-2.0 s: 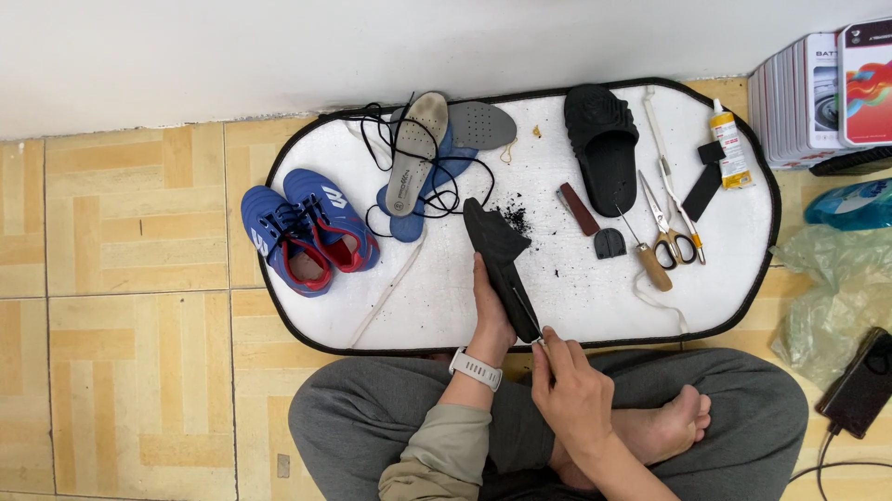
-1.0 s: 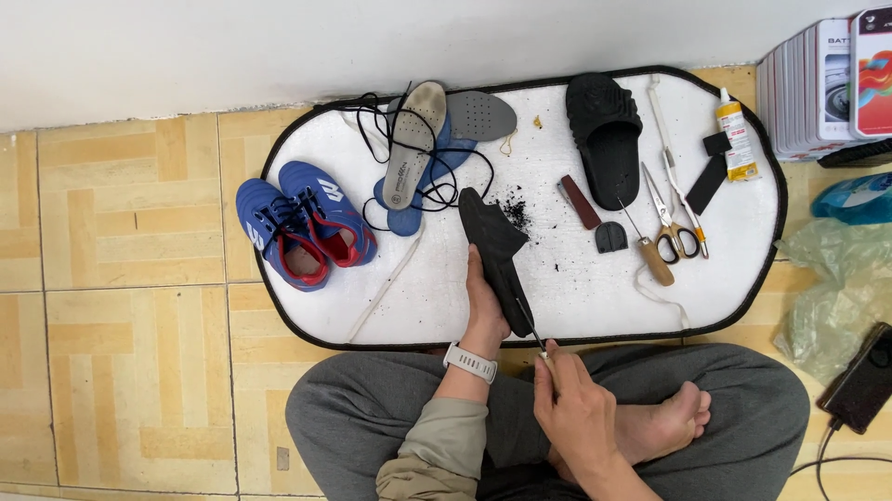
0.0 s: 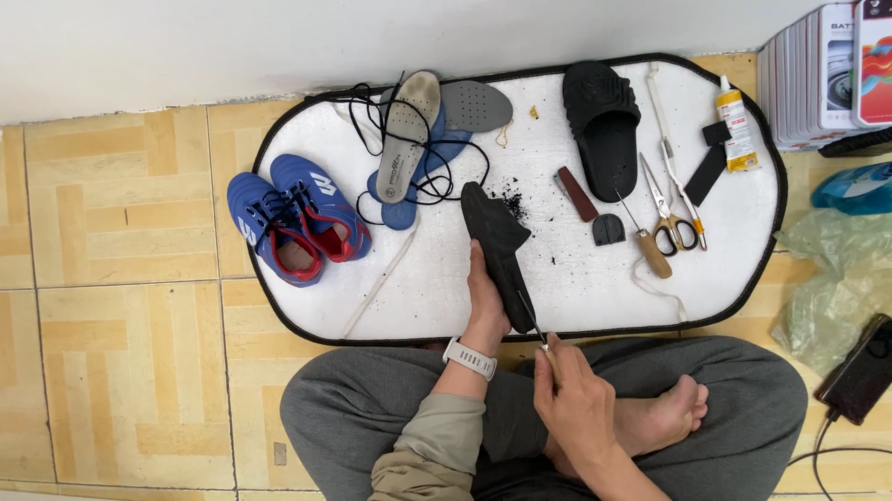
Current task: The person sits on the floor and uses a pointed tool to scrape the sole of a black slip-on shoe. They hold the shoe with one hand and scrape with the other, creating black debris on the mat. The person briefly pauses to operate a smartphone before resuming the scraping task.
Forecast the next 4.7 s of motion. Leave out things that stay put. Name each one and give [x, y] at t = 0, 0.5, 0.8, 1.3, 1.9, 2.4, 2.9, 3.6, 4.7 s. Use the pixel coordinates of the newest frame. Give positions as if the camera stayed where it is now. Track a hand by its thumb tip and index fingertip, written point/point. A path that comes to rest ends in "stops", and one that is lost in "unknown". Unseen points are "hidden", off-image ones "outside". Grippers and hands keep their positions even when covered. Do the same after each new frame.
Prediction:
black slip-on sandal: [498, 253] [498, 252] [497, 253] [499, 251] [497, 250] [499, 249] [499, 252] [501, 250] [479, 243]
left hand: [473, 245]/[499, 243] [473, 246]/[495, 243] [471, 246]/[497, 242] [472, 245]/[496, 243] [470, 244]/[495, 242] [473, 244]/[496, 242] [472, 246]/[500, 245] [474, 246]/[498, 244] [450, 242]/[488, 232]
right hand: [543, 356]/[553, 347] [538, 348]/[550, 329] [543, 360]/[554, 347] [540, 349]/[549, 330] [543, 356]/[551, 346] [546, 357]/[556, 340] [543, 355]/[555, 339] [542, 351]/[553, 334] [539, 356]/[552, 343]

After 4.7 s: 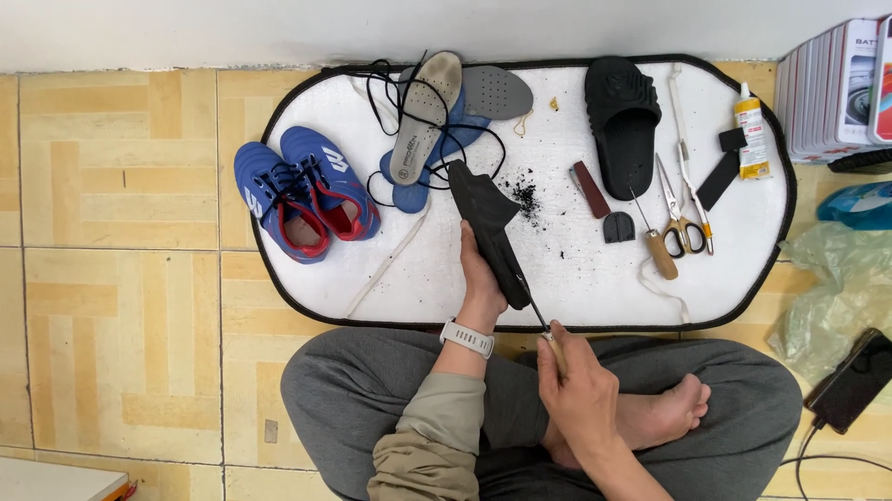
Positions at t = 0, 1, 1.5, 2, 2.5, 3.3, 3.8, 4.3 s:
black slip-on sandal: [489, 230] [505, 237] [501, 237] [429, 201] [387, 207] [402, 208] [411, 209] [414, 207]
pointed scraping tool with light wooden handle: [545, 330] [545, 318] [545, 314] [589, 284] [570, 291] [581, 251] [631, 240] [603, 239]
left hand: [461, 226]/[499, 219] [479, 234]/[501, 229] [474, 234]/[499, 231] [391, 186]/[430, 186] [352, 201]/[388, 212] [374, 198]/[400, 203] [386, 195]/[405, 200] [387, 194]/[413, 207]
right hand: [546, 345]/[560, 333] [544, 331]/[555, 313] [544, 326]/[555, 310] [592, 296]/[598, 284] [595, 258]/[601, 250] [601, 260]/[598, 242] [619, 241]/[642, 228] [704, 228]/[715, 225]

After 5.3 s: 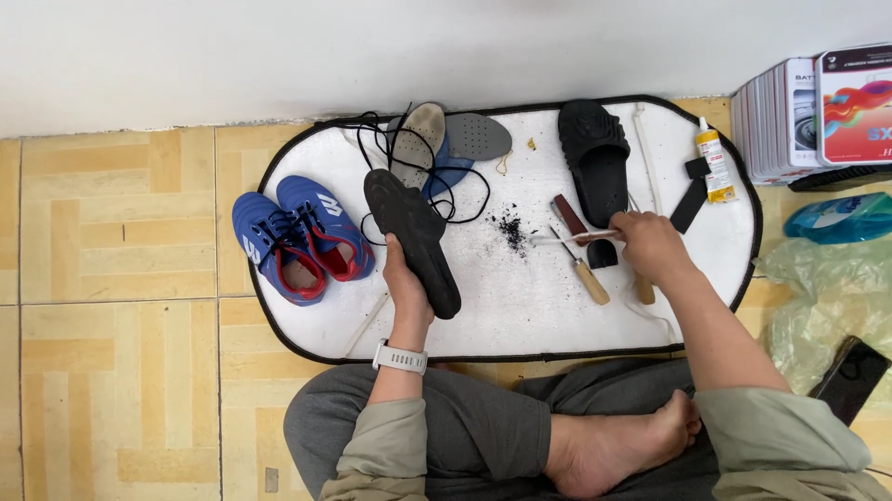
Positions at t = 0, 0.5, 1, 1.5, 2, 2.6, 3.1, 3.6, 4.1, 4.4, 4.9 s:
black slip-on sandal: [413, 239] [407, 233] [410, 232] [412, 233] [417, 242] [468, 276] [460, 264] stops
pointed scraping tool with light wooden handle: [577, 263] [577, 263] [577, 263] [577, 263] [577, 263] [567, 260] [522, 361] [515, 357] [509, 358] stops
white and orange toothbrush: [585, 237] [613, 252] [647, 265] stops
left hand: [387, 227]/[412, 231] [384, 225]/[408, 230] [387, 221]/[409, 227] [388, 223]/[413, 230] [391, 230]/[417, 236] [436, 262]/[466, 294] [435, 259]/[466, 249] stops
right hand: [630, 241]/[613, 230] [649, 263]/[647, 252] [519, 361]/[540, 361] [509, 366]/[533, 363] [514, 319]/[513, 320] [563, 257]/[567, 253] [527, 365]/[538, 354] [525, 366]/[529, 343] [522, 372]/[529, 354] stops

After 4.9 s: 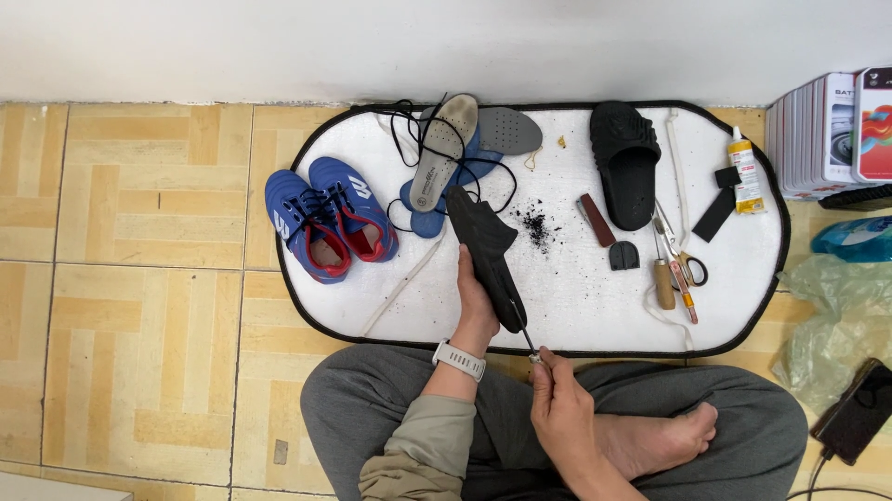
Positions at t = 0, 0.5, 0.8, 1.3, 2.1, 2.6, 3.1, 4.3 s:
pointed scraping tool with light wooden handle: [534, 355] [531, 340] [532, 350] [531, 350] [534, 349] [533, 331] [532, 344] [530, 343]
right hand: [538, 371]/[546, 352] [534, 354]/[542, 339] [535, 367]/[543, 354] [536, 367]/[543, 356] [537, 364]/[545, 350] [538, 344]/[543, 330] [535, 359]/[543, 346] [532, 357]/[538, 342]

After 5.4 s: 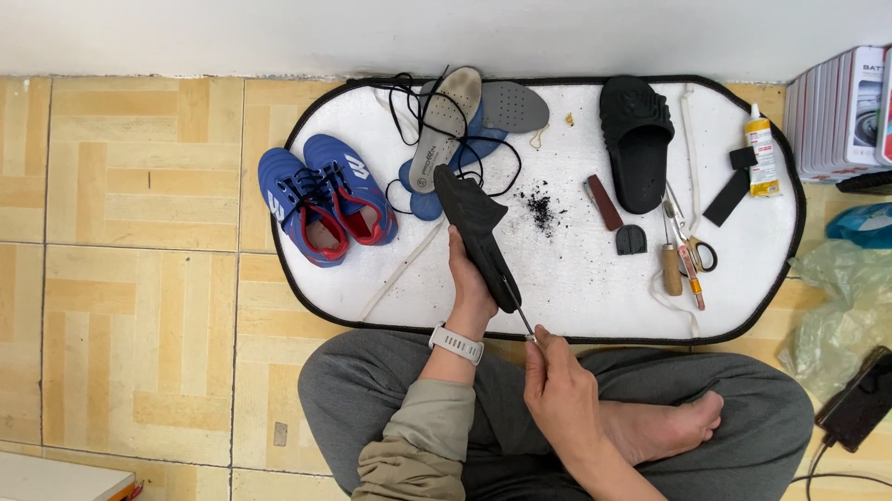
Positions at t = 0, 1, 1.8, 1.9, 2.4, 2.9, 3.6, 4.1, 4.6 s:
black slip-on sandal: [477, 235] [492, 243] [496, 242] [500, 243] [501, 245] [501, 246] [486, 241] [488, 242] [495, 241]
left hand: [449, 231]/[483, 228] [465, 238]/[497, 237] [470, 237]/[499, 237] [474, 238]/[506, 240] [475, 239]/[505, 238] [475, 239]/[504, 235] [458, 236]/[488, 227] [462, 237]/[491, 228] [468, 237]/[497, 235]
right hand: [534, 350]/[544, 339] [542, 352]/[550, 342] [543, 360]/[552, 348] [545, 350]/[553, 340] [546, 355]/[554, 340] [542, 337]/[548, 325] [551, 360]/[560, 344] [543, 356]/[551, 346] [544, 355]/[555, 347]

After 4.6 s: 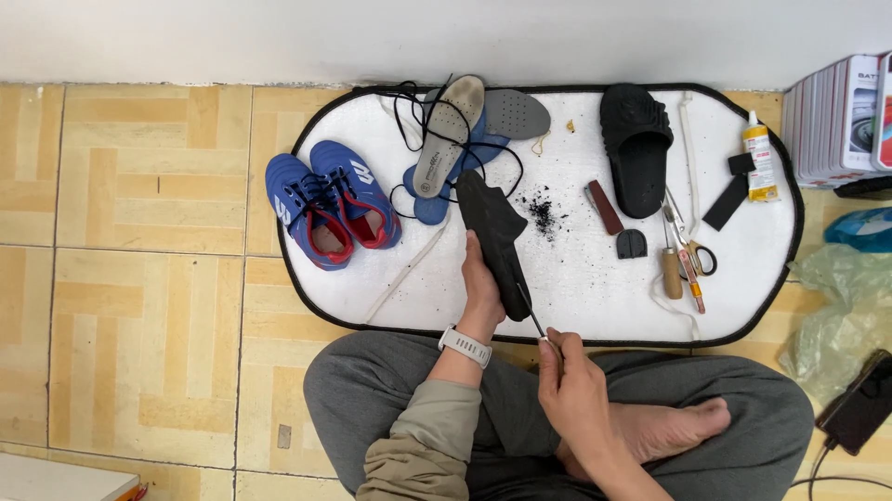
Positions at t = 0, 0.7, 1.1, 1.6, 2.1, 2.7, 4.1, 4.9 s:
left hand: [467, 236]/[496, 234] [481, 241]/[510, 240] [469, 239]/[499, 257] [472, 241]/[502, 253] [470, 242]/[501, 247] [471, 238]/[497, 236] [472, 241]/[495, 237] [477, 240]/[503, 241]
right hand: [544, 351]/[555, 343] [556, 352]/[565, 340] [556, 357]/[566, 347] [554, 357]/[562, 344] [536, 344]/[543, 330] stops

